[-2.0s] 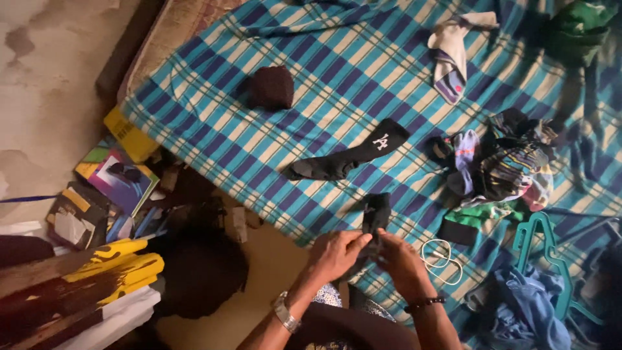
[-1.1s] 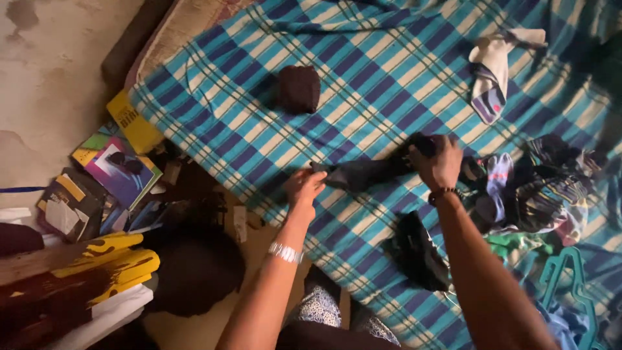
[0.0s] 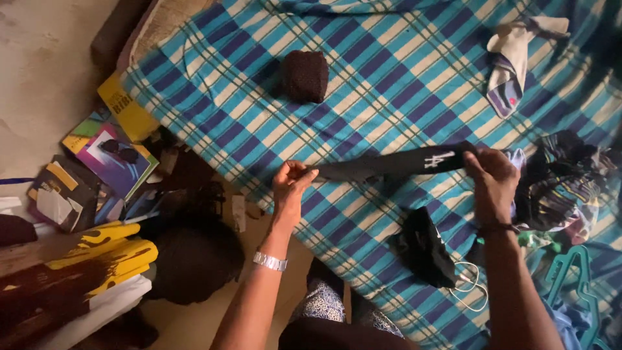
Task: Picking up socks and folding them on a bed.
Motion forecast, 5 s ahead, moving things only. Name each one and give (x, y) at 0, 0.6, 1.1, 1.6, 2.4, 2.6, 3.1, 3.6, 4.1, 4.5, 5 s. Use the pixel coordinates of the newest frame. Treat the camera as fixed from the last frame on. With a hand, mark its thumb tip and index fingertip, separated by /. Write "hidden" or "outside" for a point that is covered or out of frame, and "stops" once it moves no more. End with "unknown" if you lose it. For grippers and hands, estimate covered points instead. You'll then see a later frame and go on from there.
black sock with white LA logo: (391, 165) (380, 162) (394, 167) (399, 172) (442, 224) (411, 232) (410, 235) (424, 251) (405, 221) (397, 202) (389, 165)
left hand: (313, 170)/(305, 170) (317, 164)/(306, 171) (364, 179)/(365, 177) (374, 190)/(368, 185) (407, 244)/(395, 224) (404, 205)/(408, 222) (447, 204)/(442, 197) (374, 254)/(378, 246) (348, 216)/(341, 215) (329, 224)/(329, 205) (331, 153)/(312, 140)
right hand: (468, 154)/(473, 156) (443, 152)/(437, 151) (383, 176)/(380, 173) (389, 191)/(387, 186) (449, 232)/(466, 221) (427, 217)/(433, 203) (419, 224)/(400, 216) (510, 245)/(495, 221) (536, 211)/(530, 204) (495, 175)/(497, 164) (415, 169)/(425, 186)

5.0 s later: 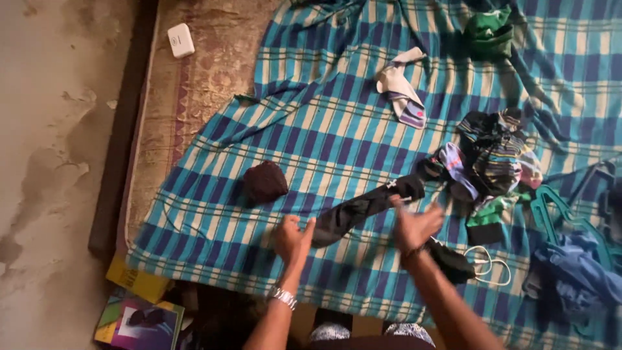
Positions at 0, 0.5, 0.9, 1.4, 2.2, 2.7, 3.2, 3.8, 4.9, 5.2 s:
black sock with white LA logo: (451, 262) (451, 262) (451, 262) (444, 256) (465, 276) (435, 268) (437, 253) (403, 291) (397, 322) (389, 307)
left hand: (317, 224)/(298, 222) (380, 219)/(370, 221) (381, 240)/(374, 239) (431, 231)/(416, 222) (406, 310)/(407, 281) (420, 287)/(406, 237) (341, 239)/(345, 219) (383, 270)/(384, 265) (361, 263)/(368, 251) (357, 252)/(355, 245)
right hand: (385, 199)/(402, 205) (335, 249)/(326, 251) (363, 281)/(353, 275) (435, 267)/(452, 251) (401, 299)/(406, 278) (454, 258)/(436, 246) (472, 238)/(474, 238) (406, 275)/(394, 271) (392, 300)/(388, 294) (383, 288)/(381, 279)

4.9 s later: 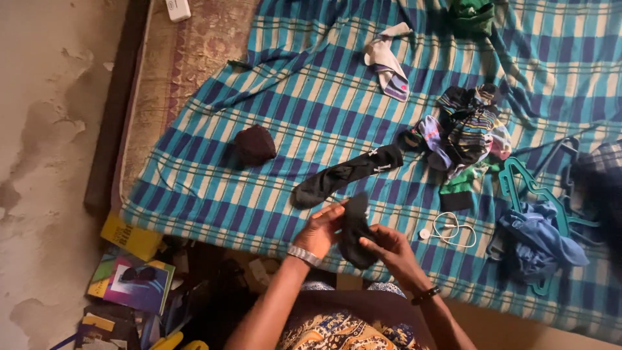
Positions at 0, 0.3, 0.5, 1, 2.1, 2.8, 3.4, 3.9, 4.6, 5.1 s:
black sock with white LA logo: (345, 174) (345, 174) (345, 174) (345, 174) (345, 174) (361, 162) (361, 160) (366, 159) (345, 161) (337, 163)
black sock with white LA logo: (357, 231) (352, 222) (340, 188) (331, 142) (322, 108) stops
left hand: (338, 209)/(346, 201) (336, 203)/(335, 198) (327, 172)/(322, 167) (323, 132)/(308, 120) (313, 180)/(310, 171) (361, 169)/(353, 167) (339, 178)/(350, 166) (344, 181)/(355, 164) (344, 166)/(336, 154) (325, 178)/(318, 169)
right hand: (363, 242)/(361, 237) (357, 231)/(356, 225) (354, 227)/(358, 230) (349, 176)/(353, 176) (371, 158)/(375, 153) (345, 188)/(345, 182) (359, 174)/(365, 179) (380, 160)/(392, 163) (335, 186)/(343, 165) (336, 183)/(335, 161)

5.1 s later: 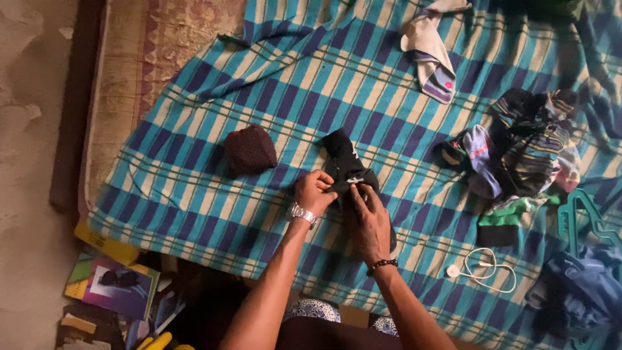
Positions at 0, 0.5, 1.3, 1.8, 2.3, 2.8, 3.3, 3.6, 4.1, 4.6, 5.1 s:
black sock with white LA logo: (355, 183) (355, 186) (381, 194) (376, 197) (387, 199) (377, 199) (371, 189) (369, 185) (365, 183) (367, 179) (366, 175)
black sock with white LA logo: (344, 159) (344, 159) (364, 186) (367, 182) (366, 188) (361, 182) (369, 168) (369, 160) (365, 161) (367, 162) (371, 156)
left hand: (336, 195)/(329, 183) (340, 191)/(340, 180) (367, 199)/(349, 177) (371, 190)/(355, 171) (369, 194)/(367, 180) (368, 195)/(351, 169) (369, 170)/(361, 160) (362, 144)/(355, 134) (365, 176)/(349, 163) (361, 179)/(352, 164) (363, 174)/(354, 156)
right hand: (351, 211)/(353, 185) (361, 202)/(362, 181) (378, 205)/(385, 196) (385, 212)/(388, 198) (392, 196)/(386, 195) (385, 199)/(386, 196) (359, 208)/(364, 188) (355, 211)/(365, 182) (373, 192)/(370, 175) (372, 152)/(379, 142) (379, 156)/(383, 145)

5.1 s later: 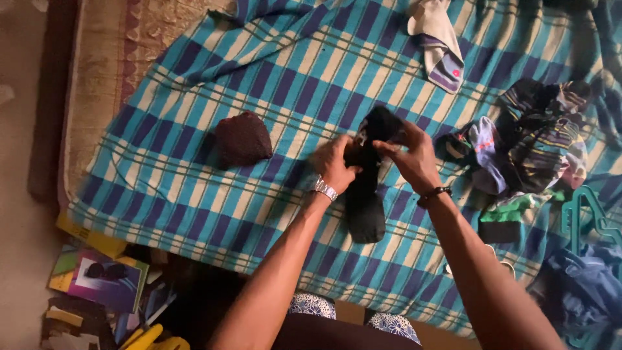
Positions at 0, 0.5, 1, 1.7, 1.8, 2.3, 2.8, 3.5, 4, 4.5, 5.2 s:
black sock with white LA logo: (364, 167) (368, 179) (362, 181) (362, 178) (361, 181) (361, 204) (363, 195) (357, 204) (354, 199) (359, 211) (359, 204)
black sock with white LA logo: (370, 148) (362, 158) (361, 151) (363, 148) (361, 148) (364, 177) (366, 173) (362, 182) (357, 181) (366, 187) (363, 186)
left hand: (361, 166)/(352, 147) (355, 189)/(364, 184) (358, 188)/(345, 164) (356, 179)/(347, 163) (353, 182)/(342, 169) (365, 209)/(351, 195) (356, 181)/(347, 192) (353, 194)/(347, 181) (347, 191)/(327, 192) (350, 200)/(344, 184) (350, 203)/(347, 186)
right hand: (379, 148)/(383, 136) (380, 235)/(372, 214) (370, 168)/(376, 168) (365, 162)/(369, 164) (363, 163)/(371, 165) (369, 201)/(377, 191) (363, 190)/(369, 189) (361, 223)/(360, 212) (367, 240)/(361, 233) (359, 232)/(361, 213) (369, 212)/(364, 203)

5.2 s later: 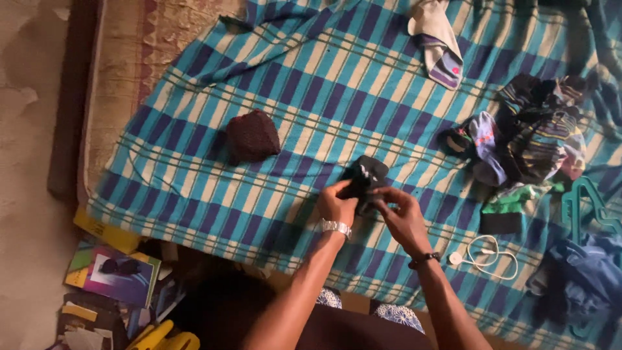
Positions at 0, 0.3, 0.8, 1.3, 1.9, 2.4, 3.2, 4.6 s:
black sock with white LA logo: (363, 196) (368, 198) (372, 210) (374, 204) (376, 215) (370, 207) (368, 201) (367, 207)
black sock with white LA logo: (367, 179) (372, 179) (377, 186) (391, 194) (392, 208) (372, 190) (382, 182) (384, 197)
left hand: (355, 196)/(351, 180) (362, 197)/(356, 186) (369, 209)/(367, 203) (371, 208)/(367, 194) (374, 216)/(371, 209) (360, 202)/(353, 187) (365, 178)/(360, 181) (364, 186)/(372, 195)
right hand: (373, 203)/(369, 194) (379, 191)/(382, 193) (378, 200)/(380, 200) (379, 208)/(392, 194) (383, 214)/(395, 209) (383, 208)/(382, 189) (390, 191)/(386, 178) (380, 205)/(378, 194)

